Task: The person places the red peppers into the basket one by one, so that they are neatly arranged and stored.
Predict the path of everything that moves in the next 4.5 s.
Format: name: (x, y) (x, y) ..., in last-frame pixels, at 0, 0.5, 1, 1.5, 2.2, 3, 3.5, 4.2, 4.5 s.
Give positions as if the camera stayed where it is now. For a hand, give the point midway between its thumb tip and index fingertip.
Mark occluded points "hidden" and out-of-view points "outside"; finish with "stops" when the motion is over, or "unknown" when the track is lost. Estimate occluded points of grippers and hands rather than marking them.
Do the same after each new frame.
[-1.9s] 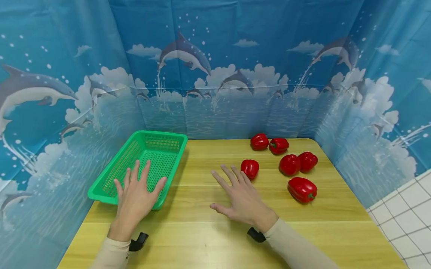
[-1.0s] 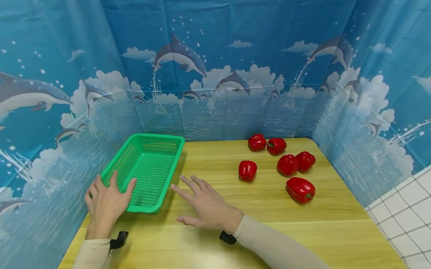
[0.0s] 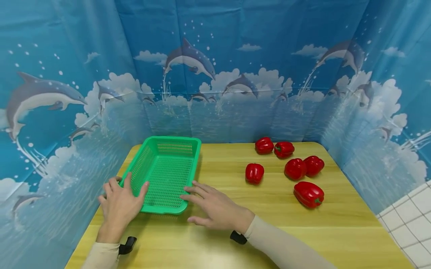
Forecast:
green plastic basket: (162, 175) (174, 176) (189, 174) (200, 174) (209, 176) (213, 178) stops
left hand: (145, 178) (155, 180) (171, 183) (180, 181) (192, 185) stops
right hand: (191, 208) (207, 206) (224, 203) (237, 201) (250, 203) (261, 178) (261, 164) (258, 165) (260, 168)

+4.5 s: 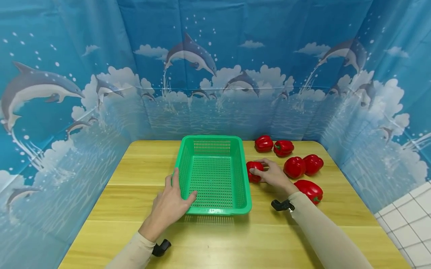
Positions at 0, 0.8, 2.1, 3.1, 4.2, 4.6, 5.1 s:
small red bell pepper: (255, 171) (256, 164) (236, 142) (207, 143) (196, 154) stops
right hand: (259, 166) (261, 159) (240, 139) (211, 143) (200, 154) (200, 153) (204, 151)

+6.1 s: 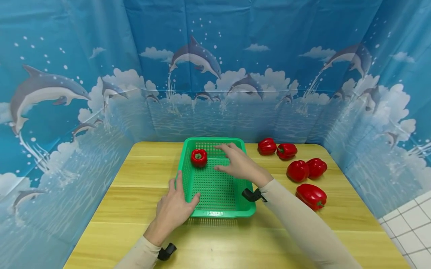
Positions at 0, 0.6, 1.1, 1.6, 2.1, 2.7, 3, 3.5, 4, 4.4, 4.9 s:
long red bell pepper: (311, 196) (311, 196) (311, 196) (311, 196) (311, 196) (309, 195) (307, 193) (301, 189) (290, 180) (275, 175) (260, 170)
right hand: (221, 158) (243, 162) (266, 166) (288, 174) (303, 185) (307, 190) (307, 191) (302, 187) (292, 178) (280, 173) (266, 170)

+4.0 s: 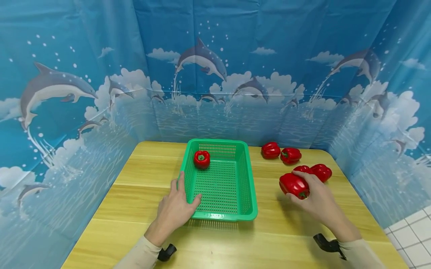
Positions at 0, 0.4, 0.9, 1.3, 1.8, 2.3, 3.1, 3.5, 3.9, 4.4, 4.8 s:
long red bell pepper: (294, 185) (279, 179) (264, 174) (256, 172) (245, 168) (236, 163) (221, 158) (211, 162) (206, 163) (202, 167) (200, 169)
right hand: (296, 183) (284, 178) (270, 174) (262, 172) (252, 167) (242, 160) (224, 156) (214, 160) (210, 161) (205, 166) (203, 169)

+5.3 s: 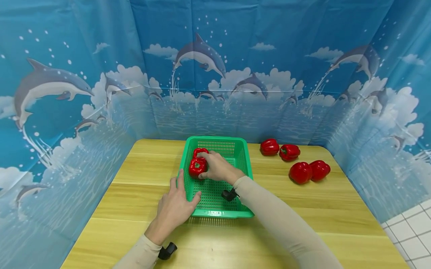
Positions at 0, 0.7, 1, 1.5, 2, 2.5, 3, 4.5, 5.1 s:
right hand: (204, 167) (205, 167) (206, 166) (209, 166) (213, 164) (219, 161) (230, 161) (291, 164) (300, 170)

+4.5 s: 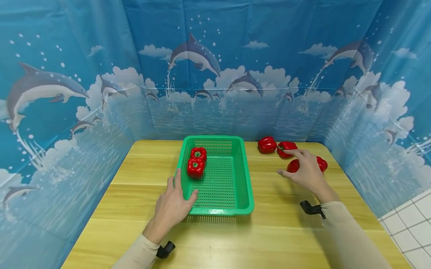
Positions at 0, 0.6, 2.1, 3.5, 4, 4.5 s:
plump red bell pepper: (295, 167) (295, 167) (285, 173) (264, 165) (248, 166) (230, 165)
right hand: (287, 161) (297, 167) (287, 173) (263, 165) (252, 163) (235, 164)

